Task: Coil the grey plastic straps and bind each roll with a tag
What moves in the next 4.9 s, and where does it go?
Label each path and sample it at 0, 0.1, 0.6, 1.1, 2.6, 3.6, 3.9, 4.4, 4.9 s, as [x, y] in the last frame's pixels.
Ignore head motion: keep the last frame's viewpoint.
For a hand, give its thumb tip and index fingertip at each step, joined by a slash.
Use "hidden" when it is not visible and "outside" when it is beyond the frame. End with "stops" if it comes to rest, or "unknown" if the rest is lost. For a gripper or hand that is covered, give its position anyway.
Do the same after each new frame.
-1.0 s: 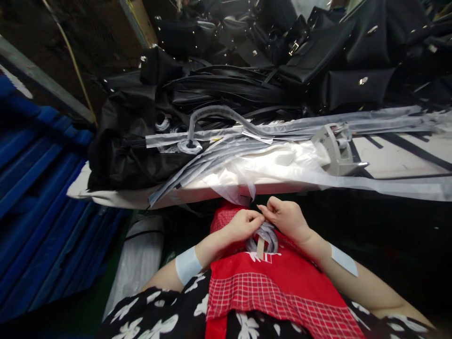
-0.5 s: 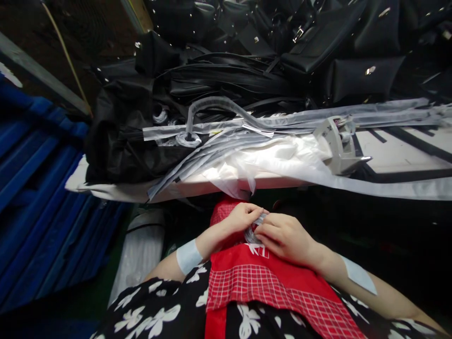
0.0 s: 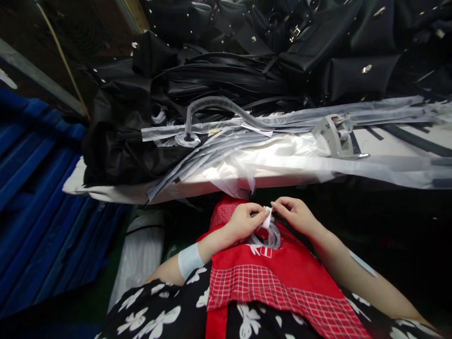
coiled grey plastic-sleeved strap: [266, 234] [266, 235] [265, 235] [268, 236] [268, 230] [259, 211] [269, 213] [276, 210] [271, 196]
white paper tag: [267, 218] [269, 217] [267, 218] [267, 218] [270, 219] [256, 203] [266, 206] [274, 203] [269, 192]
left hand: [270, 213]/[269, 222] [271, 212]/[270, 221] [267, 212]/[266, 221] [266, 208]/[264, 217] [273, 216]/[275, 216] [259, 201]/[260, 198] [270, 204]/[270, 200] [280, 202]/[275, 198] [273, 193]/[271, 186]
right hand: [270, 205]/[272, 216] [270, 204]/[271, 218] [266, 207]/[275, 219] [268, 216]/[267, 223] [283, 224]/[273, 213] [364, 136]/[356, 144] [358, 148]/[353, 153] [364, 166]/[363, 172] [287, 192]/[285, 195]

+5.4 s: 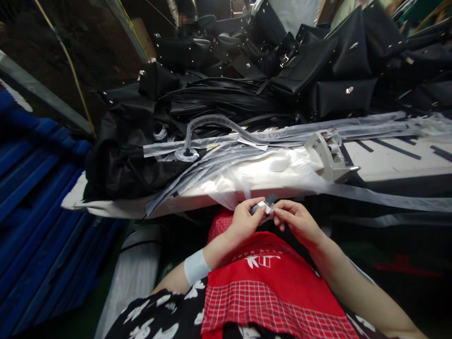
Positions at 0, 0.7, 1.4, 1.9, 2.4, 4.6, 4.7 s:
coiled grey plastic-sleeved strap: [264, 210] [264, 213] [262, 215] [261, 211] [263, 215] [156, 136] [156, 136]
left hand: [266, 207]/[266, 200] [265, 205]/[265, 199] [265, 206]/[267, 202] [260, 206]/[263, 198] [266, 207]/[270, 205] [198, 137]/[193, 133] [196, 136]/[192, 133]

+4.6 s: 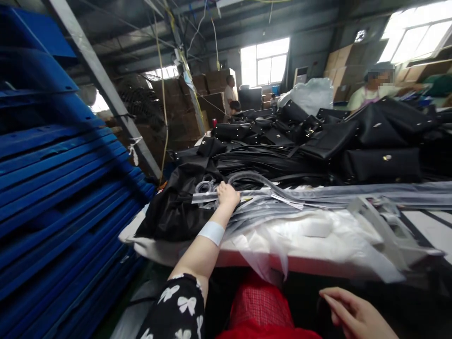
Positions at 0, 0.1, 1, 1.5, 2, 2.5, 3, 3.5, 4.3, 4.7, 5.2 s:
grey plastic-sleeved strap: [258, 178] [258, 178] [286, 227] [333, 306] [361, 273] [327, 334] [323, 320] [285, 232] [311, 266] [284, 255] [297, 264]
right hand: [324, 299]/[317, 299] [332, 299]/[323, 299] [325, 245]/[324, 245] [359, 304]/[332, 277] outside [321, 318]/outside outside/[331, 330] [315, 257]/[319, 276] [353, 276]/[345, 261] [317, 269]/[316, 278] [302, 309]/[302, 332]

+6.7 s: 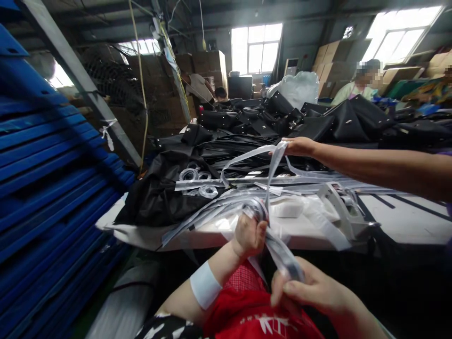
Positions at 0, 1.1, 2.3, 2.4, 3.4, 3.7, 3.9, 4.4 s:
grey plastic-sleeved strap: [268, 235] [269, 233] [275, 229] [275, 230] [285, 251] [286, 298] [286, 301] [280, 298]
left hand: [268, 224]/[269, 224] [277, 242]/[260, 247] [289, 243]/[273, 239] [289, 244]/[271, 241] [276, 231]/[286, 248] [285, 269]/[289, 268] [283, 276]/[290, 280] [286, 285]/[290, 289]
right hand: [281, 282]/[270, 301] [299, 252]/[300, 256] [297, 259]/[291, 266] [294, 258]/[290, 262] [285, 249]/[279, 249] [285, 299]/[282, 296] [289, 313]/[282, 303] [281, 315]/[277, 305]

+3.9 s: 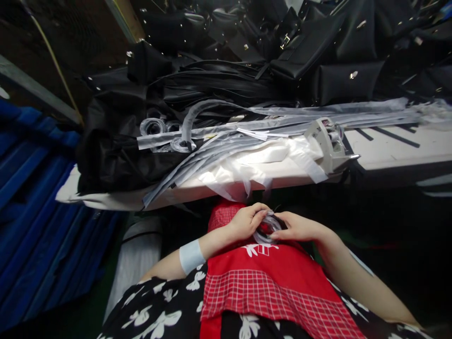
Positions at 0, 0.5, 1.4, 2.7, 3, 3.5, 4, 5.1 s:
grey plastic-sleeved strap: [268, 229] [263, 228] [250, 230] [252, 224] [256, 227] stops
white paper tag: hidden hidden hidden [257, 116] [259, 170] stops
left hand: [266, 212]/[272, 213] [268, 219]/[272, 220] [254, 214]/[256, 218] [255, 209]/[257, 214] [259, 212]/[261, 217] stops
right hand: [270, 237]/[264, 230] [263, 239]/[260, 232] [265, 145]/[264, 146] [261, 124]/[257, 121] [263, 171]/[263, 172] stops

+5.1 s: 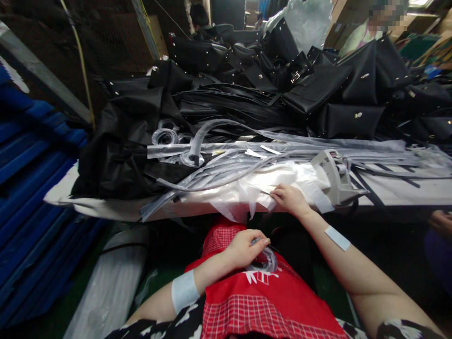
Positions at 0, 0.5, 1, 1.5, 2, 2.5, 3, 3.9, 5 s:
grey plastic-sleeved strap: [263, 259] [263, 259] [264, 255] [266, 252] [262, 264] [265, 266] [271, 269] [267, 265] [265, 268]
white paper tag: [266, 193] [266, 193] [270, 174] [273, 206] [275, 265] [274, 254] [278, 249] [272, 223] [270, 256]
right hand: [271, 195]/[270, 196] [272, 193]/[271, 196] [278, 182]/[275, 184] [284, 203]/[282, 213] [277, 270]/[287, 278] [277, 252]/[281, 258] [270, 238]/[273, 253] [267, 248]/[267, 250] [290, 213]/[285, 216]

